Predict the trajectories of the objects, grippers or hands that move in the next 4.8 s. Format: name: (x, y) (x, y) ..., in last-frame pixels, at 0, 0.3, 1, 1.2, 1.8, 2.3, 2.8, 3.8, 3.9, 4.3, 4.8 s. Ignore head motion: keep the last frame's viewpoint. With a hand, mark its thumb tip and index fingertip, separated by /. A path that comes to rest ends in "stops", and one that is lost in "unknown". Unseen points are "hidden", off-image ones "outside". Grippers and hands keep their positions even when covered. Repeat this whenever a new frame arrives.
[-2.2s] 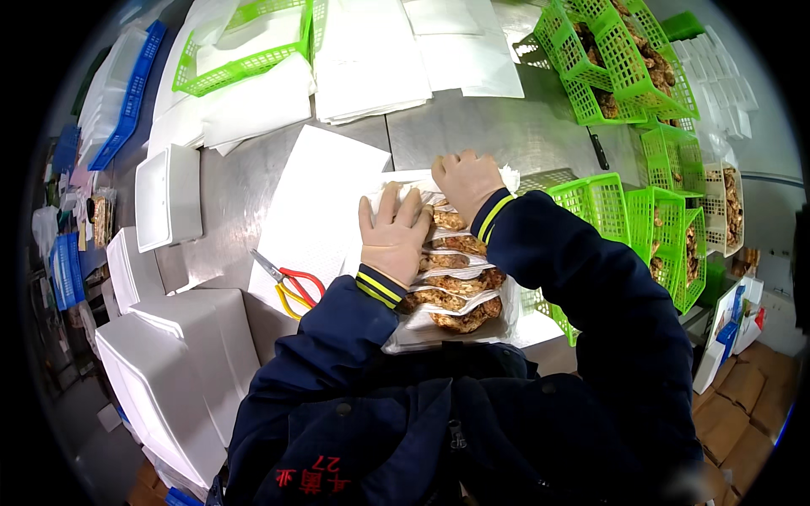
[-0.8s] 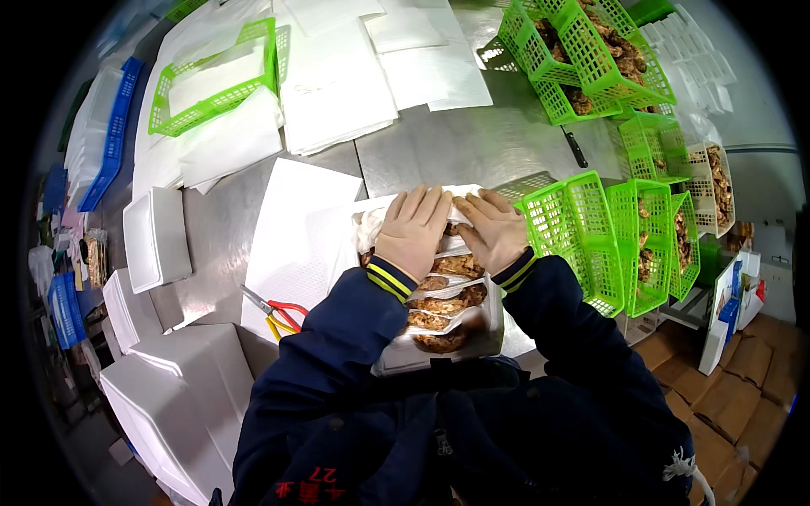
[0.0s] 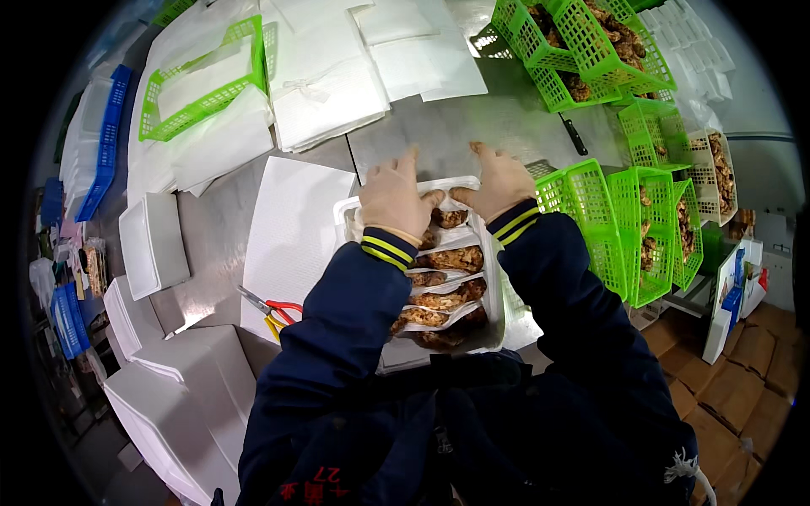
left hand: (431, 191)/(413, 154) (427, 188)/(418, 157) (394, 220)/(402, 199) (388, 221)/(402, 198) (334, 225)/(336, 200) (358, 260)/(331, 232) (382, 277)/(346, 251) (415, 207)/(421, 179) (419, 202)/(426, 176) (424, 189)/(428, 174) (424, 192)/(438, 173)
right hand: (461, 186)/(476, 147) (460, 190)/(465, 151) (452, 219)/(435, 205) (457, 212)/(429, 200) (464, 211)/(454, 189) (423, 238)/(422, 220) (421, 236)/(424, 225) (461, 222)/(459, 204) (454, 224)/(460, 195) (436, 220)/(468, 173) (434, 219)/(459, 167)

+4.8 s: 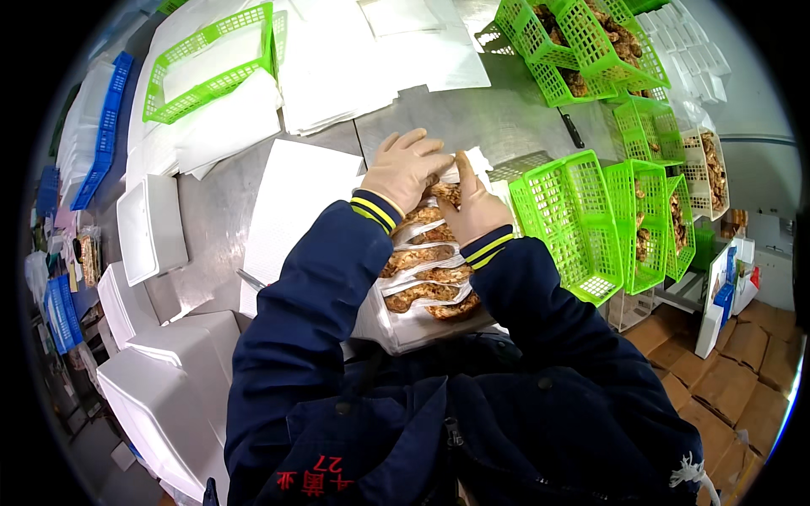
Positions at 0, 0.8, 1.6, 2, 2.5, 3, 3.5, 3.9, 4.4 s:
white ribbed liner paper: hidden hidden (513, 316) (513, 316) (497, 232) (522, 248) (416, 280) (421, 293) (439, 260)
left hand: (432, 176)/(446, 158) (377, 169)/(380, 152) (432, 244)/(426, 205) (459, 262)/(463, 221) (461, 269)/(461, 230) (346, 309)/(345, 313) (367, 293)/(348, 275) (378, 339)/(358, 307) (431, 304)/(403, 279)
right hand: (440, 203)/(466, 154) (479, 197)/(460, 167) (449, 201)/(460, 186) (522, 260)/(515, 236) (503, 272)/(521, 244) (527, 279)/(542, 237) (391, 267)/(377, 233) (440, 255)/(443, 210) (492, 264)/(480, 242)

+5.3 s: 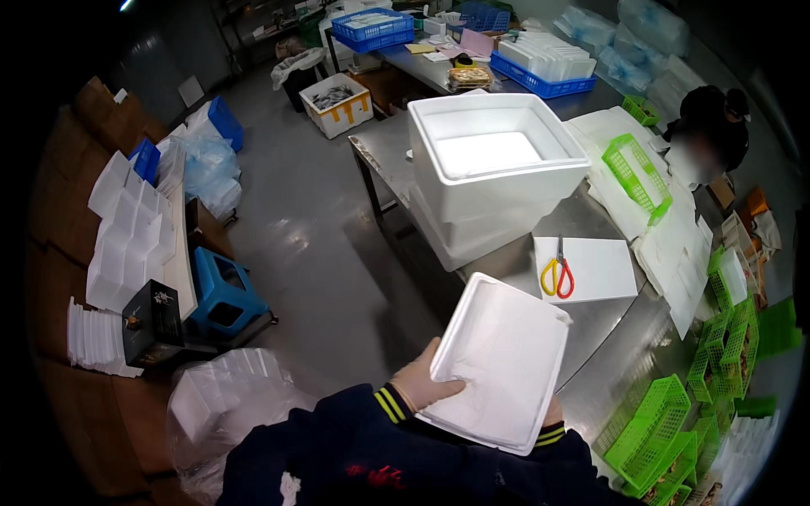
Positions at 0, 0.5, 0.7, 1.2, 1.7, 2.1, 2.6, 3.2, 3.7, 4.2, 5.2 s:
white foam box packed with mushrooms: (499, 361) (339, 262) (337, 210) (385, 145) (391, 128) stops
empty white foam box: (496, 158) (496, 158) (496, 158) (496, 158) (496, 158) (496, 158) (496, 158) (496, 158) (496, 158) (496, 158) (631, 336)
empty green plastic basket: (645, 428) (645, 428) (645, 428) (645, 428) (645, 428) (645, 428) (645, 428) (713, 472) (705, 481) (708, 478) (716, 468)
green basket full of mushrooms: (739, 344) (739, 344) (739, 344) (739, 344) (739, 344) (739, 344) (739, 344) (739, 344) (739, 344) (736, 347) (661, 403)
white ribbed liner paper: (499, 358) (327, 254) (330, 199) (382, 135) (392, 113) hidden hidden hidden hidden hidden hidden
left hand: (463, 385)/(446, 343) (294, 281)/(294, 265) (298, 211)/(299, 201) (351, 127)/(356, 122) (363, 141)/(380, 133) (425, 346)/(447, 353) (536, 384)/(550, 382) (622, 379)/(629, 374) (612, 355)/(617, 343) (464, 196)/(469, 146) (633, 390)/(641, 363)
right hand: (538, 379)/(519, 380) (373, 250)/(363, 263) (374, 198)/(366, 211) (412, 152)/(409, 157) (385, 251)/(390, 248) (459, 400)/(468, 396) (611, 437)/(636, 446) (670, 498)/(674, 499) (696, 462)/(706, 468) (733, 375)/(723, 375) (624, 439)/(611, 430)

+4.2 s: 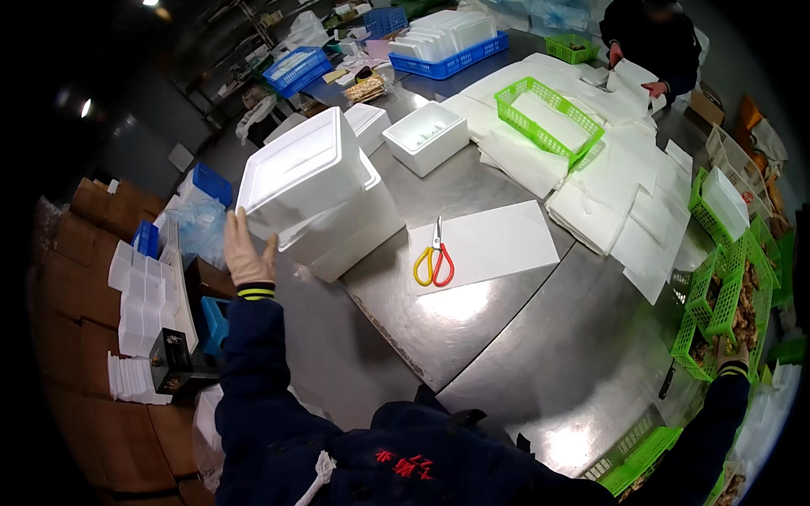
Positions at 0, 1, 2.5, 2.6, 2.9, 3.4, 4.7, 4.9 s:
empty white foam box: (299, 175) (554, 313) hidden hidden hidden hidden hidden hidden
green basket full of mushrooms: (740, 297) (621, 393) hidden hidden hidden hidden hidden hidden
left hand: (270, 235)/(240, 209) (542, 384)/(556, 348) (237, 211)/(238, 201) (233, 214)/(233, 205) (225, 222)/(224, 220) (251, 109)/(256, 107) (292, 63)/(299, 64) (292, 67)/(299, 70)
right hand: (744, 336)/(732, 337) (585, 436)/(572, 424) (242, 245)/(250, 241) (239, 243)/(247, 239) (253, 192)/(260, 189) (270, 99)/(272, 98) (301, 66)/(303, 73) (295, 69)/(301, 77)

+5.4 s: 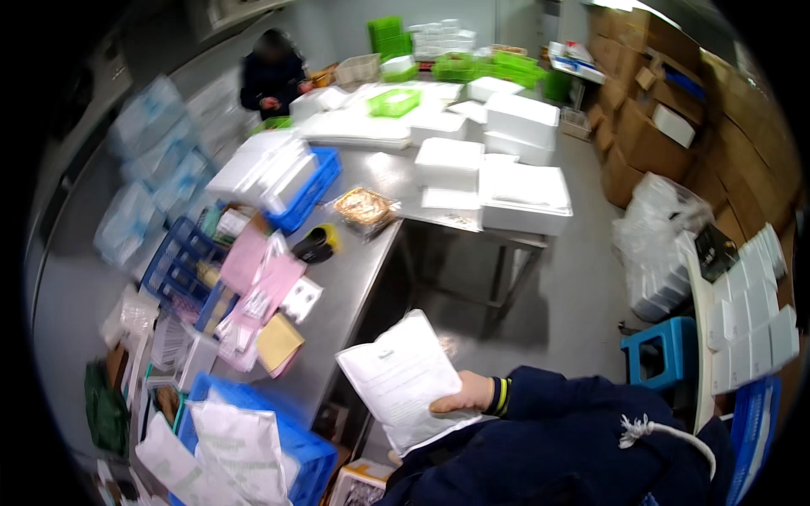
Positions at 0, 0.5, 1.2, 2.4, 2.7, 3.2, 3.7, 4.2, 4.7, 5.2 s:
empty white foam box: (494, 89) (494, 89) (494, 89) (494, 89) (495, 89) (501, 100) (499, 103) stops
white ice pack: (402, 379) (645, 222) (650, 172) (533, 77) (500, 65) (507, 88) (490, 86) (488, 93) stops
pair of white ice packs with green print: (218, 455) (499, 200) (601, 115) (430, 95) stops
left hand: (226, 457)/(231, 437) (471, 228)/(462, 213) (593, 114)/(592, 114) (419, 95)/(418, 106) (486, 99)/(473, 101) (509, 113)/(495, 114) (510, 115)/(497, 117) (509, 115)/(497, 118) (487, 103)/(475, 104) (432, 121)/(421, 118)
right hand: (431, 412)/(422, 396) (631, 263)/(622, 256) (649, 187)/(648, 190) (546, 86)/(544, 88) (513, 76)/(509, 77) (511, 98)/(506, 105) (488, 98)/(478, 98) (498, 111)/(484, 109) stops

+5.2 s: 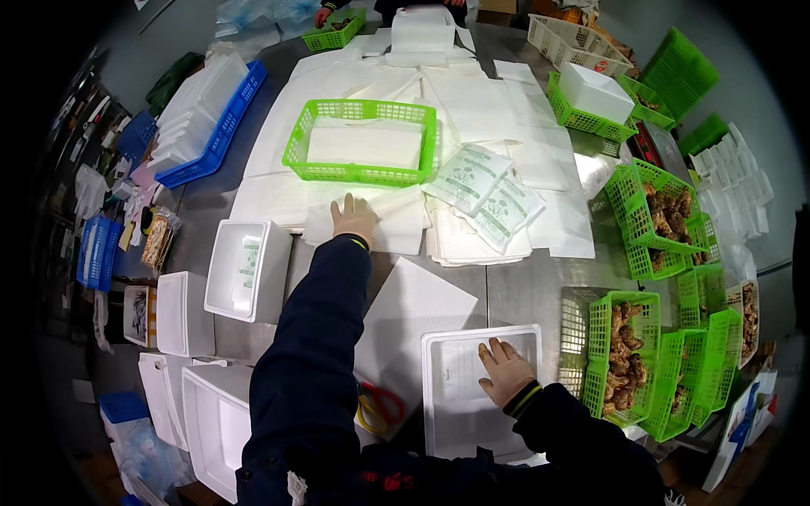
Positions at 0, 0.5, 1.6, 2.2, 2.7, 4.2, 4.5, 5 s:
folded white paper sheet: (364, 143) (350, 139) (452, 204) (517, 281) (511, 279) (517, 249) (518, 311) (498, 397)
bunch of white paper sheets: hidden hidden (377, 124) (378, 128) (340, 133) (467, 132) (479, 294) (466, 419)
left hand: (373, 239)/(375, 212) (350, 132)/(362, 123) (447, 190)/(441, 167) (359, 127)/(359, 116) (326, 129)/(342, 114) (507, 40)/(501, 31) (492, 244)/(489, 228) (482, 414)/(493, 386)
right hand: (484, 381)/(484, 346) (481, 388)/(482, 354) (495, 309)/(523, 251) (533, 264)/(528, 258) (529, 259)/(523, 253) (533, 236)/(528, 232) (555, 272)/(510, 261) (508, 411)/(501, 398)

